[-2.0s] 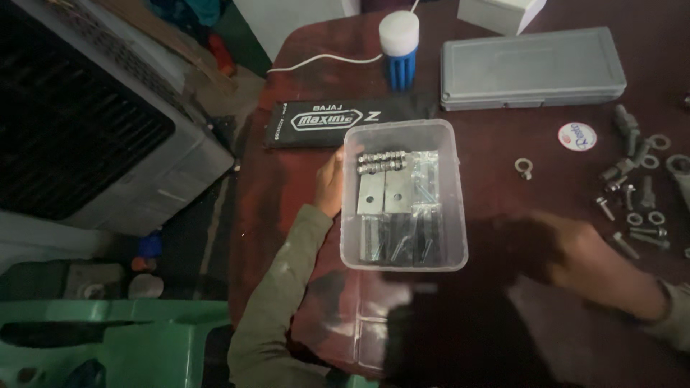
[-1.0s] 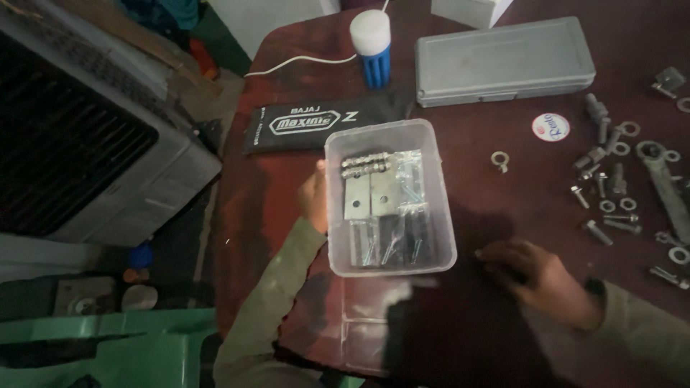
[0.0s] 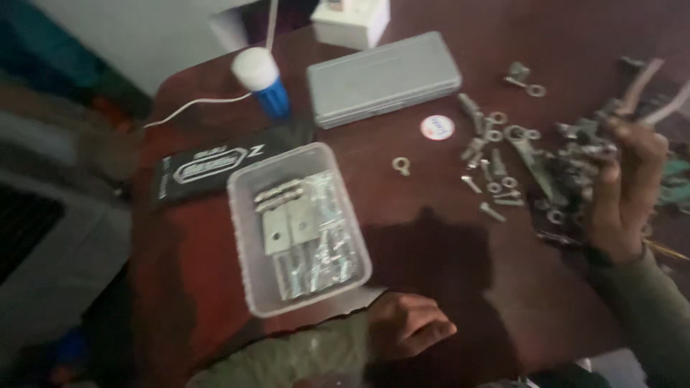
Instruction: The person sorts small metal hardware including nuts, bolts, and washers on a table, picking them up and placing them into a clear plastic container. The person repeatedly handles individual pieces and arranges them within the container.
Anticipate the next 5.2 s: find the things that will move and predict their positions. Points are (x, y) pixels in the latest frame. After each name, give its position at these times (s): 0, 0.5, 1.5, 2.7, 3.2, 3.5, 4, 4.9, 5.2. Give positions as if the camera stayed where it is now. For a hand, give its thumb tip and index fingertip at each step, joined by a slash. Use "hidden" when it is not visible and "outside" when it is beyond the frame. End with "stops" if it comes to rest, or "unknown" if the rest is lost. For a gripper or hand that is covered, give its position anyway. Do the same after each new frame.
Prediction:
stack of steel hex nuts: hidden hidden hidden (626, 144) (626, 144) (626, 147) (613, 147) (459, 238) (441, 237)
left hand: (452, 330)/(443, 328) (483, 318)/(475, 317) (485, 320)/(478, 319) (488, 322)/(482, 321) (486, 321)/(481, 318) (487, 325)/(483, 321) (491, 322)/(484, 321) (440, 263)/(443, 241) (442, 257)/(440, 237)
right hand: (604, 165)/(614, 133) (597, 162)/(608, 144) (575, 157)/(574, 149) outside (636, 155)/(623, 136) (642, 156)/(640, 137) (635, 160)/(624, 145) (496, 232)/(481, 227) (452, 234)/(436, 237)

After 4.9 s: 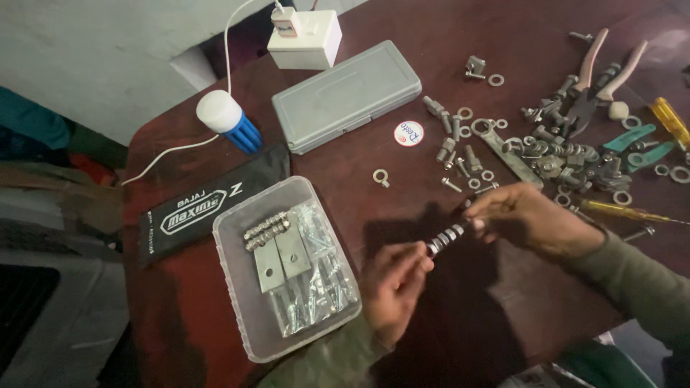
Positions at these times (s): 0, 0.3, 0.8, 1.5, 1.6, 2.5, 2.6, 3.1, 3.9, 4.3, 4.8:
thin metal pin: hidden hidden hidden hidden hidden (414, 265) (423, 277) (418, 315) (417, 316) (414, 301) (418, 303)
stack of steel hex nuts: (444, 239) (426, 241) hidden hidden hidden (393, 253) stops
left hand: (430, 268)/(429, 245) (429, 264)/(423, 245) (412, 256)/(409, 237) (395, 260)/(398, 238) (398, 258)/(398, 241) (448, 355)/(426, 300) (434, 362)/(446, 317) (432, 347)/(433, 349) (415, 331)/(408, 324) (413, 313)/(405, 304) (418, 311)/(412, 299)
right hand: (480, 225)/(466, 223) (439, 234)/(424, 239) (416, 269)/(405, 253) (412, 260)/(400, 239) (411, 263)/(398, 244) (453, 274)/(450, 264) (468, 309)/(457, 299) (472, 330)/(456, 319) (418, 260)/(405, 251) (436, 279)/(412, 264) (438, 328)/(423, 313)

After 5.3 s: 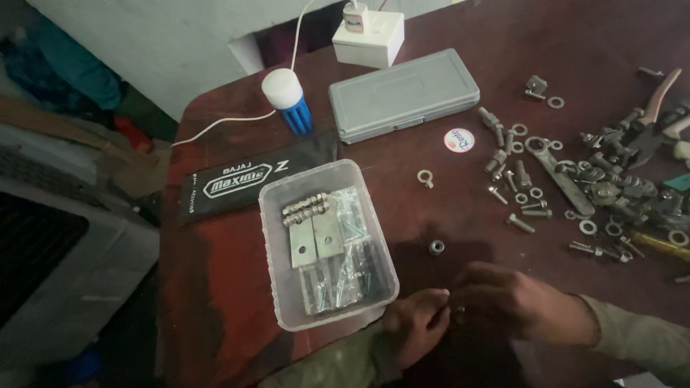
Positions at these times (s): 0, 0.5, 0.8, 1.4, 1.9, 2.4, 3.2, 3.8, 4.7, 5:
thin metal pin: (448, 300) (449, 297) (450, 300) (460, 301) (469, 311) (456, 298) (445, 291) (444, 286) (446, 299) (448, 301)
left hand: (447, 311)/(445, 296) (449, 307)/(446, 302) (443, 304)/(442, 300) (455, 306)/(453, 290) (463, 317)/(465, 296) (453, 306)/(452, 295) (443, 299)/(442, 286) (442, 299)/(441, 285) (438, 300)/(442, 286) (437, 308)/(444, 286)
right hand: (469, 322)/(452, 304) (486, 325)/(458, 306) (480, 310)/(463, 298) (482, 308)/(471, 298) (480, 322)/(467, 316) (485, 279)/(460, 251) (474, 294)/(457, 279) (458, 310)/(443, 295) (450, 311)/(440, 291) (454, 311)/(450, 299)

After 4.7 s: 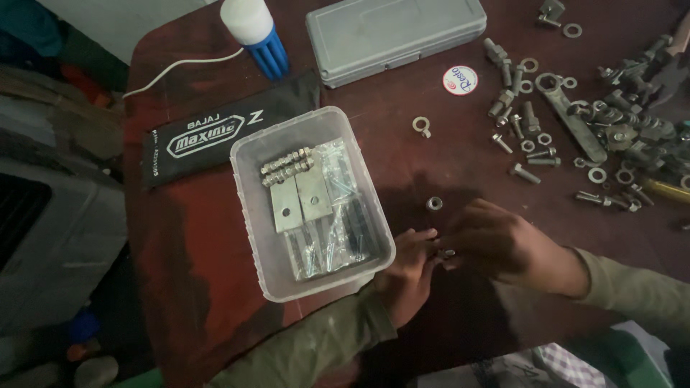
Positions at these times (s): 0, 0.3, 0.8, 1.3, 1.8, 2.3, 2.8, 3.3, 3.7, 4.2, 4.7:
thin metal pin: (443, 254) (445, 256) (443, 258) (440, 268) (442, 266) (450, 262) (446, 260) (446, 257) (452, 264) (457, 265) (453, 252)
left hand: (435, 256)/(438, 242) (433, 263)/(441, 242) (435, 266)/(442, 233) (456, 274)/(442, 253) (452, 272)/(462, 254) (450, 267)/(458, 248) (437, 257)/(445, 248) (452, 263)/(450, 250) (458, 270)/(456, 253) (458, 273)/(456, 258) (459, 270)/(448, 247)
right hand: (449, 271)/(438, 250) (452, 268)/(448, 256) (445, 266)/(442, 247) (453, 277)/(454, 259) (458, 273)/(453, 252) (455, 292)/(447, 268) (466, 274)/(449, 237) (452, 225)/(439, 205) (479, 250)/(463, 234) (472, 286)/(460, 262) (458, 272)/(449, 257)

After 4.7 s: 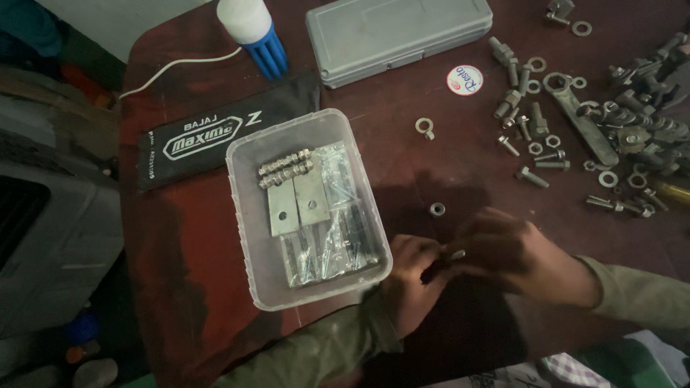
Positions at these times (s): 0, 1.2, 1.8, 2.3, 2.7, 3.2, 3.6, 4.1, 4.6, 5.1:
thin metal pin: (453, 255) (460, 271) (462, 272) (463, 277) (460, 273) (454, 273) (460, 273) (457, 277) (459, 274) (446, 273)
steel hex nut: hidden (467, 230) (466, 271) (465, 277) hidden hidden hidden hidden hidden hidden
left hand: (458, 274)/(448, 250) (461, 276)/(450, 268) (455, 281)/(448, 262) (465, 305)/(459, 261) (463, 281)/(456, 267) (459, 278)/(453, 264) (457, 283)/(453, 269) (455, 282)/(450, 268) (458, 282)/(450, 269) (452, 289)/(442, 260)
right hand: (456, 277)/(448, 260) (485, 239)/(464, 216) (477, 284)/(463, 260) (468, 288)/(461, 270) (474, 248)/(454, 227) (476, 255)/(461, 234) (476, 291)/(463, 271) (470, 294)/(462, 268) (471, 290)/(462, 270) (474, 288)/(463, 267)

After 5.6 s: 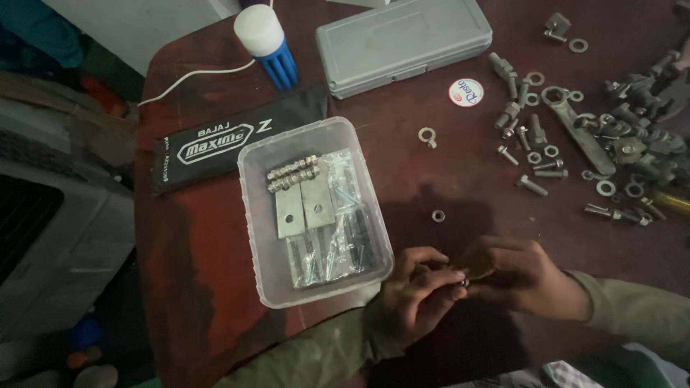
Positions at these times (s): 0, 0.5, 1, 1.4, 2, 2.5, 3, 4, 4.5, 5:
thin metal pin: (460, 281) (449, 273) (456, 275) (452, 278) (452, 289) (453, 293) (448, 297) (459, 281) hidden hidden
steel hex nut: (465, 282) (455, 272) (461, 275) (457, 277) (455, 288) hidden hidden hidden hidden hidden
left hand: (464, 293)/(458, 273) (461, 283)/(447, 258) (460, 285)/(450, 271) (451, 287)/(447, 278) (448, 295)/(447, 285) (445, 300)/(445, 288) (444, 300)/(443, 293) (461, 296)/(454, 276) (455, 289)/(449, 281) (451, 293)/(449, 282)
right hand: (468, 299)/(474, 281) (472, 284)/(461, 268) (467, 290)/(472, 274) (474, 302)/(466, 272) (464, 302)/(465, 274) (470, 309)/(457, 278) (471, 318)/(456, 281) (464, 245)/(436, 222) (503, 299)/(465, 285) (483, 303)/(465, 290)

